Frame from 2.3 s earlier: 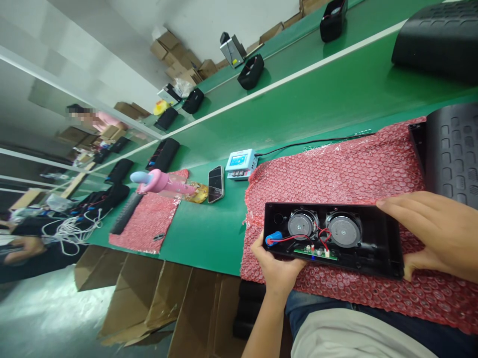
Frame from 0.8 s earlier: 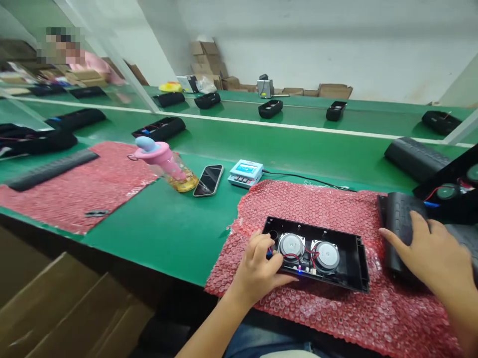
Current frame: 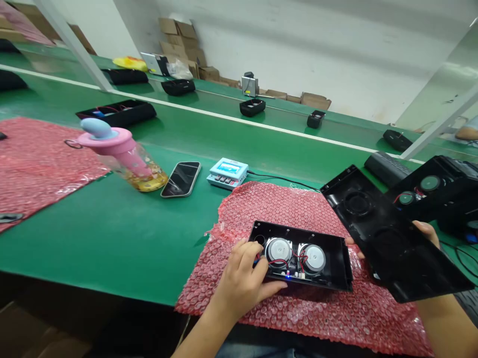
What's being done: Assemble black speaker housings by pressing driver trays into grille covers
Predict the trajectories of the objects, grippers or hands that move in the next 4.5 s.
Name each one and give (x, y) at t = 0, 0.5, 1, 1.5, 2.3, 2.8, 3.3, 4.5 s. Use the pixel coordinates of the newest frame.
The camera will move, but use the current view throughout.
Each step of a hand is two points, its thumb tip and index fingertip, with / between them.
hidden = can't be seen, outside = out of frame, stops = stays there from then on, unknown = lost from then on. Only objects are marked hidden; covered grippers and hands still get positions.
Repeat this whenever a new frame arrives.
black speaker driver tray: (300, 258) (288, 256) (288, 256) (309, 286) (307, 279) (307, 279) (303, 282) (306, 235)
black speaker grille cover: (388, 235) (345, 233) (343, 283) (313, 258) (309, 253) (308, 255) (307, 253) (309, 213)
left hand: (283, 279)/(267, 264) (307, 302)/(310, 290) outside/(341, 333) (246, 247)/(250, 225) (249, 239)/(254, 222) (247, 245)/(252, 226) (249, 246)/(252, 228) (289, 249)/(299, 207)
right hand: (406, 221)/(358, 224) (367, 218)/(312, 229) unknown

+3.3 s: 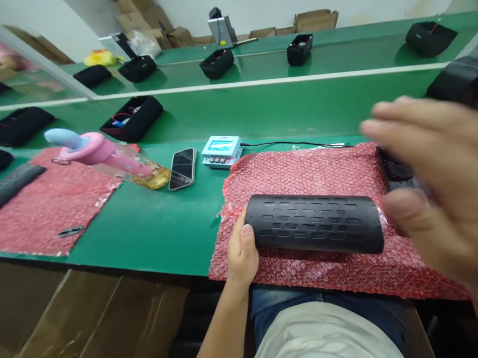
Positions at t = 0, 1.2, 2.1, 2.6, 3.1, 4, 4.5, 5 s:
black speaker driver tray: (314, 250) (310, 203) (306, 191) (304, 190) stops
black speaker grille cover: (314, 222) (312, 179) (309, 172) (308, 171) stops
left hand: (247, 225)/(252, 204) (294, 219)/(300, 171) (290, 209)/(296, 166) (285, 206)/(297, 166) stops

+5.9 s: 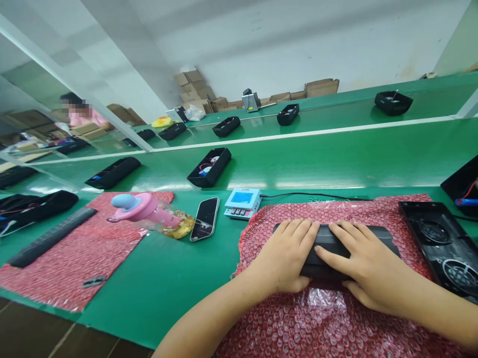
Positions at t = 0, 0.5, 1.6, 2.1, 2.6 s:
right hand: (342, 274)/(318, 251) (343, 274)/(318, 251) (343, 275)/(326, 254) (345, 276)/(332, 258) (349, 275)/(340, 263)

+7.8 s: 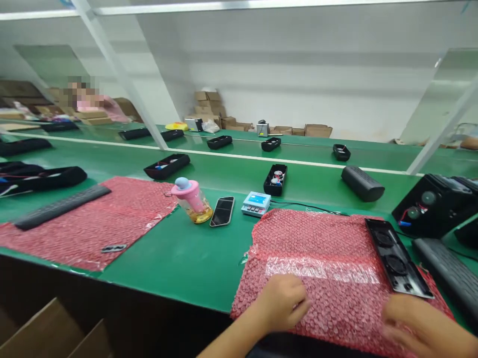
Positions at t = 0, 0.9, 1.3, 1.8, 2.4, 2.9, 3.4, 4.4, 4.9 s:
black speaker driver tray: (276, 179) (276, 175) (283, 176) (288, 174) (288, 241) (306, 253) (321, 255) (328, 259) (328, 258)
left hand: (310, 303)/(299, 309) (325, 232)/(325, 236) (328, 233)/(324, 235) (329, 231)/(326, 233) (311, 299)/(307, 292) (286, 278)/(271, 257) (296, 294)/(280, 262) (304, 302)/(304, 287) (302, 300)/(306, 288)
right hand: (383, 321)/(389, 332) (281, 186)/(288, 182) (280, 179)/(290, 181) (296, 178)/(309, 183) (296, 235)/(311, 238) (304, 275)/(315, 260) (322, 277)/(325, 282) (329, 285)/(327, 293) (329, 283)/(321, 282)

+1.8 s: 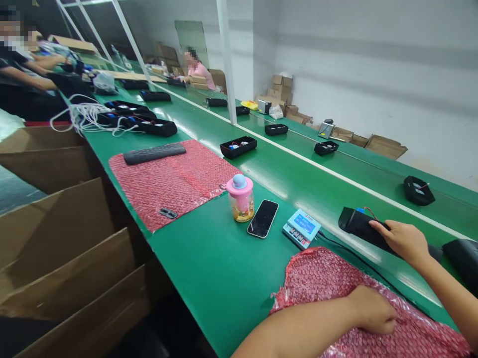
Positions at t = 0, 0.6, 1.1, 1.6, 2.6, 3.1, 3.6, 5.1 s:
black speaker driver tray: (385, 235) outside outside outside outside outside outside outside
left hand: (396, 327)/(387, 321) outside outside/(312, 336) outside outside outside outside outside
right hand: (371, 223)/(386, 238) (356, 323)/(373, 335) outside outside outside outside outside outside

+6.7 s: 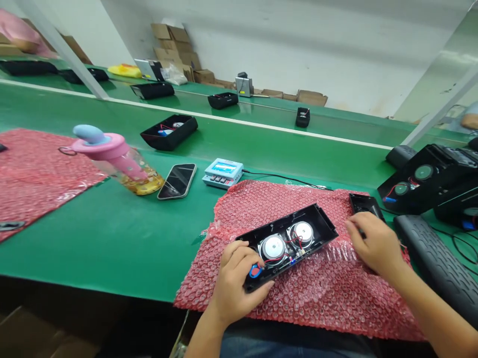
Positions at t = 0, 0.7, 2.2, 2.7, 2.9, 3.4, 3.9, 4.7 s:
black speaker driver tray: (285, 246) (256, 253) (295, 258) (296, 257) (296, 257) (296, 260) (284, 259) (279, 230)
black speaker grille cover: (369, 221) hidden (296, 239) (300, 239) (299, 239) (299, 241) (287, 241) (282, 209)
left hand: (267, 276)/(263, 269) (289, 347)/(237, 282) (269, 277)/(253, 239) (269, 278)/(253, 240) (269, 279)/(252, 241) (270, 284)/(250, 245) (268, 278)/(249, 240) (246, 231)/(241, 215)

